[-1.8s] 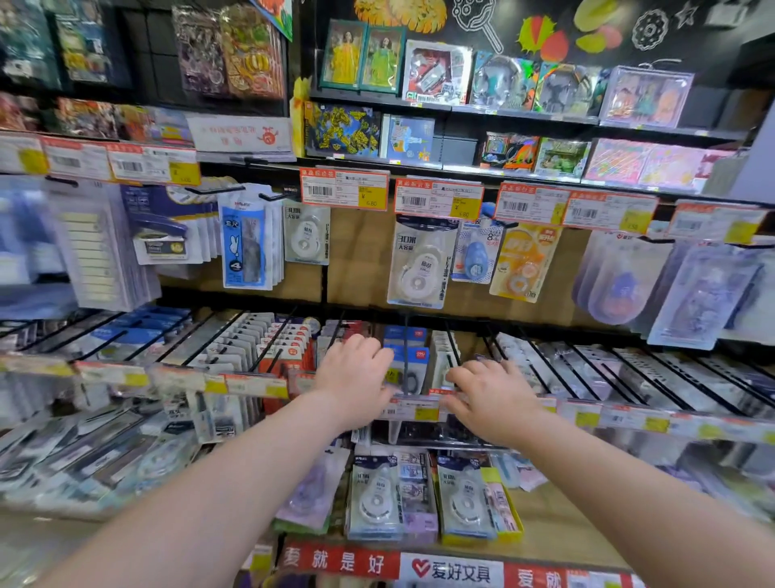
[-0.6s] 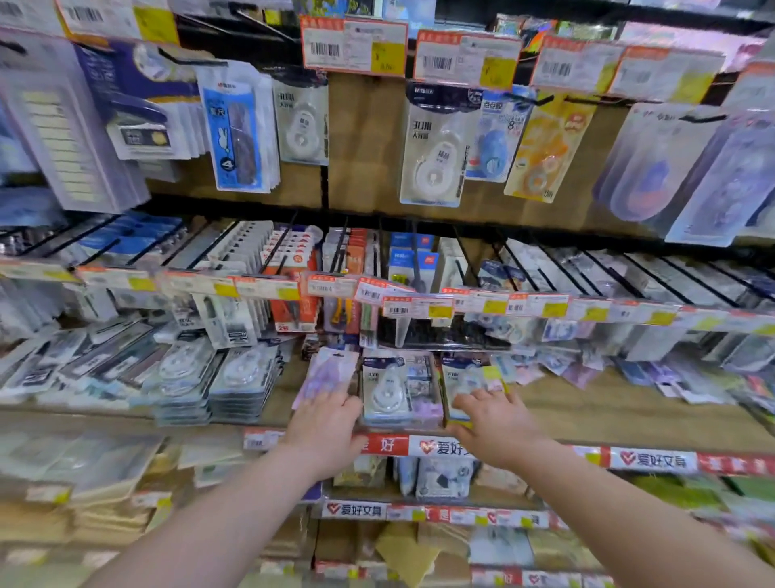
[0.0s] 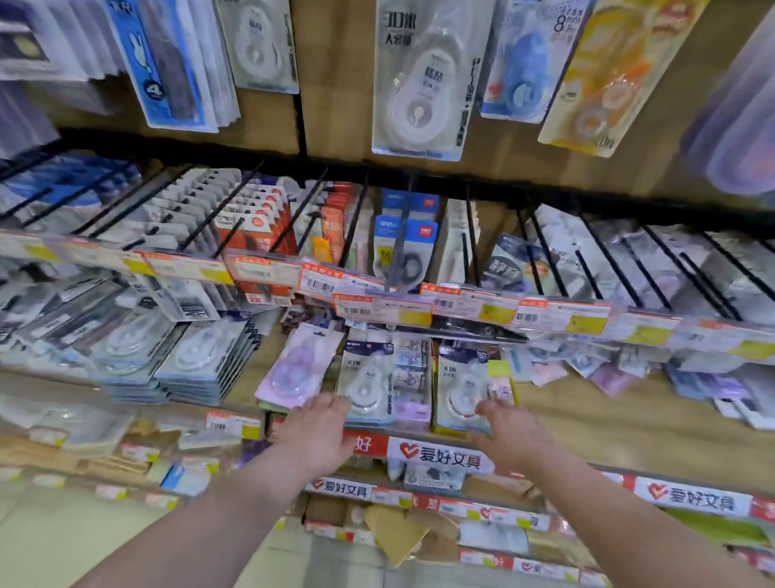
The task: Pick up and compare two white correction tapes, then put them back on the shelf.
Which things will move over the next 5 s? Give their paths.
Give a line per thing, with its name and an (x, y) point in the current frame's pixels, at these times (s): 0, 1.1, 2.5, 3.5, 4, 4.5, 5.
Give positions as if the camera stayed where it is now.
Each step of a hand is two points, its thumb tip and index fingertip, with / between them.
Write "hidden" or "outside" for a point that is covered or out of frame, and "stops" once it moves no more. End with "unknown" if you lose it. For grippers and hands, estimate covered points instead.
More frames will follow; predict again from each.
white correction tape pack: (366, 381) (364, 382) (261, 396) (257, 220) (255, 205) (272, 187) (390, 119)
white correction tape pack: (461, 388) (466, 385) (370, 399) (435, 86) (428, 73) (420, 69) hidden
left hand: (355, 431)/(345, 403) (359, 393)/(346, 384) (249, 425)/(247, 396) (257, 256)/(242, 226) (255, 241)/(245, 216) (272, 227)/(260, 199) (361, 169)/(363, 145)
right hand: (467, 426)/(475, 406) (467, 403)/(484, 395) (371, 427)/(387, 400) (429, 126)/(461, 95) (427, 97)/(449, 79) (448, 122)/(495, 97) (402, 172)/(421, 137)

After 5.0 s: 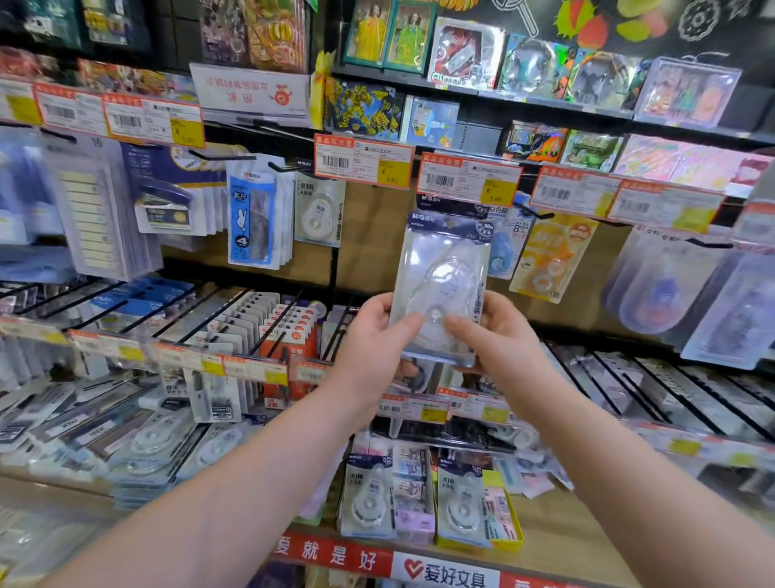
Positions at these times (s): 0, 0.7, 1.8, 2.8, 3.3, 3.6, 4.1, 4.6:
white correction tape pack: (441, 289) (449, 263) (441, 253) stops
left hand: (418, 311)/(418, 297) (422, 279)/(414, 258) (425, 272)/(412, 251) (411, 374)/(410, 347) (395, 464)/(392, 447) (375, 499)/(370, 474) (366, 513)/(361, 476) (372, 497)/(357, 479)
right hand: (441, 314)/(450, 294) (455, 271)/(455, 262) (446, 264)/(460, 249) (447, 380)/(450, 352) (457, 466)/(457, 459) (463, 493)/(459, 482) (467, 509)/(464, 491) (464, 513)/(473, 495)

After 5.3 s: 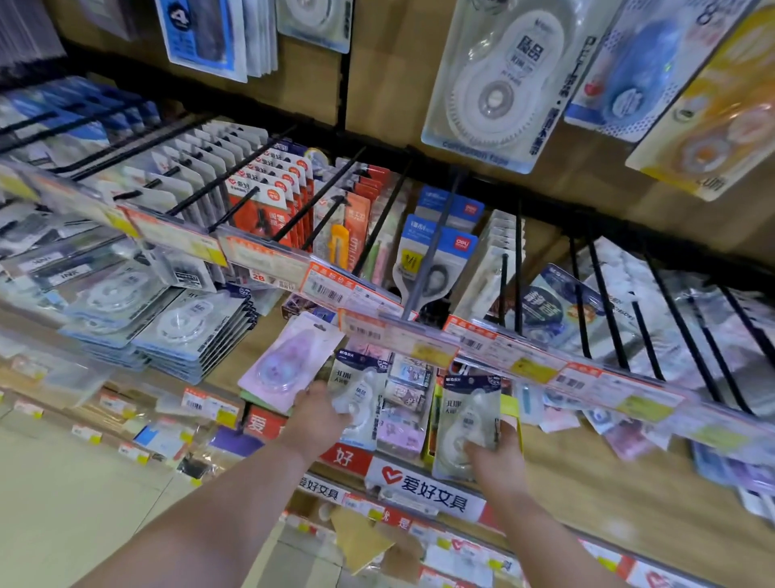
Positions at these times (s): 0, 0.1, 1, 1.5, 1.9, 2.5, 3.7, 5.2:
white correction tape pack: (355, 398) (352, 399) (302, 441) (262, 419) (270, 315) (297, 249) (514, 73) (518, 49)
white correction tape pack: (467, 424) (467, 427) (394, 455) (390, 442) (434, 333) (553, 64) hidden hidden
left hand: (347, 416)/(328, 393) (350, 417)/(328, 395) (284, 469)/(286, 450) (234, 456)/(242, 425) (242, 365)/(252, 333) (270, 296)/(285, 263) (443, 173)/(454, 137) (449, 155)/(431, 149)
right hand: (470, 445)/(486, 422) (469, 448)/(487, 427) (386, 487)/(427, 446) (377, 490)/(423, 435) (402, 379)/(479, 314) (549, 83)/(674, 15) (518, 311)/(517, 320) (514, 309)/(514, 331)

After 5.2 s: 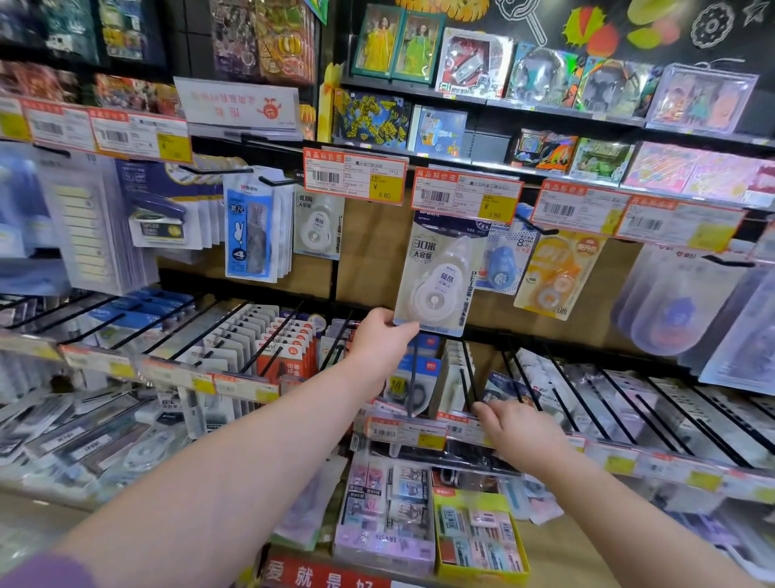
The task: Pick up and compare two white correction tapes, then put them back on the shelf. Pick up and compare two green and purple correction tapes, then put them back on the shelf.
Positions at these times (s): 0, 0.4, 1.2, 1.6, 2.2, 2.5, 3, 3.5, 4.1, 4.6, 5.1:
white correction tape pack: (441, 274) (460, 273) stops
purple correction tape pack: (310, 503) (310, 503) (310, 503) (310, 503) (310, 503) (305, 491) (315, 494) (356, 515) (346, 514) (325, 531) (284, 534)
green correction tape pack: hidden hidden hidden hidden hidden hidden (287, 466) (305, 494) (287, 504) (254, 535) (194, 537)
left hand: (417, 317)/(406, 314) (380, 398)/(375, 374) outside/(207, 546) outside/(201, 557) (244, 541)/(244, 513) (255, 541)/(253, 516) (274, 524)/(272, 509) (302, 506)/(283, 507) (287, 522)/(277, 514) (254, 550)/(247, 535) (194, 560)/(188, 534)
right hand: (473, 400)/(479, 417) (435, 406)/(445, 390) outside/(298, 555) (280, 577)/(295, 548) (307, 512)/(318, 514) (293, 505)/(327, 493) (318, 507)/(325, 508) (374, 516)/(375, 519) (356, 521)/(354, 516) (338, 534)/(336, 528) (308, 544)/(297, 541)

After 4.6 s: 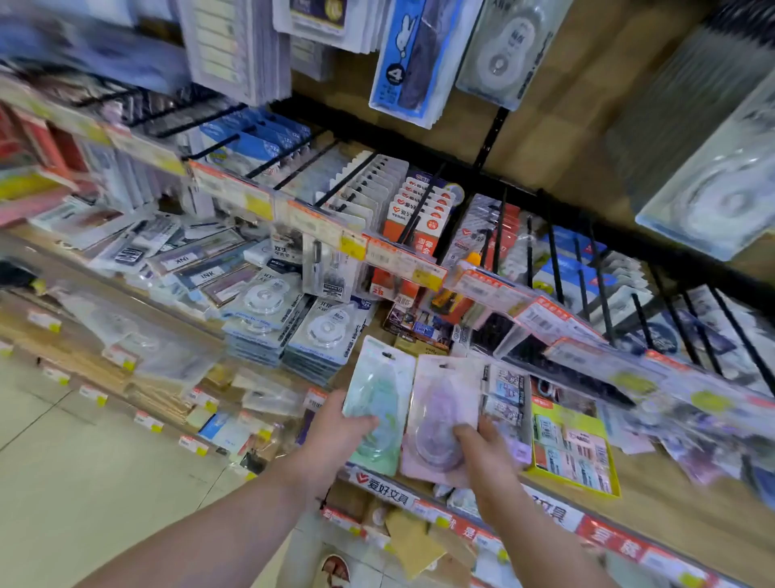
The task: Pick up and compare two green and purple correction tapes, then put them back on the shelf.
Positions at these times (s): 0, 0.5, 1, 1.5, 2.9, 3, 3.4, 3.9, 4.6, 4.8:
purple correction tape pack: (443, 419) (446, 420) (474, 369) (595, 218) (618, 106) stops
green correction tape pack: (377, 405) (353, 414) (358, 369) (457, 237) (491, 191) (508, 190) (642, 137) (673, 127) (628, 113) (622, 112)
left hand: (376, 418)/(365, 400) (353, 435)/(345, 407) (357, 397)/(348, 369) (449, 267)/(444, 235) (478, 220)/(478, 184) (497, 221)/(497, 185) (623, 176)/(618, 138) (662, 140)/(653, 115) (622, 134)/(600, 121) (610, 137)/(596, 128)
right hand: (459, 427)/(453, 419) (467, 450)/(459, 445) (508, 419)/(502, 384) (661, 254)/(658, 218) (641, 196)/(662, 162) (644, 238)/(649, 209) (640, 334)/(628, 354) (637, 330)/(620, 351) (635, 331)/(617, 354) (643, 320)/(636, 350)

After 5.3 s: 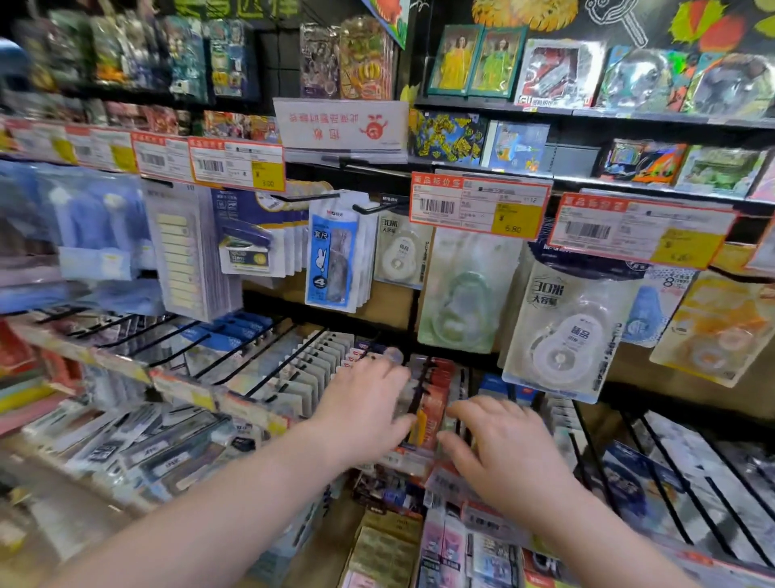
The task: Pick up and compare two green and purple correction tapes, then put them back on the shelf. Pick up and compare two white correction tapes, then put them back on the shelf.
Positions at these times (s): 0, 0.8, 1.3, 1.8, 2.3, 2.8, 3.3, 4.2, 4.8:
white correction tape pack: (214, 482) (214, 482) (214, 482) (214, 482) (220, 480) (221, 483) (198, 492) (143, 521) (207, 430)
white correction tape pack: hidden hidden (266, 507) (266, 507) (281, 505) (296, 509) (318, 531) (234, 554) (302, 455)
left hand: (418, 407)/(408, 365) (254, 496)/(263, 470) (157, 575)/(191, 516) (177, 542)/(199, 495) (215, 484)/(211, 461) (212, 484)/(208, 480) (187, 504)/(189, 491) (118, 543)/(129, 516) (184, 462)/(181, 436)
right hand: (435, 426)/(438, 405) (266, 487)/(282, 480) (197, 569)/(229, 531) (249, 534)/(275, 509) (271, 505)/(315, 496) (293, 518)/(310, 527) (309, 547)/(325, 557) (221, 582)/(255, 567) (295, 489)/(318, 466)

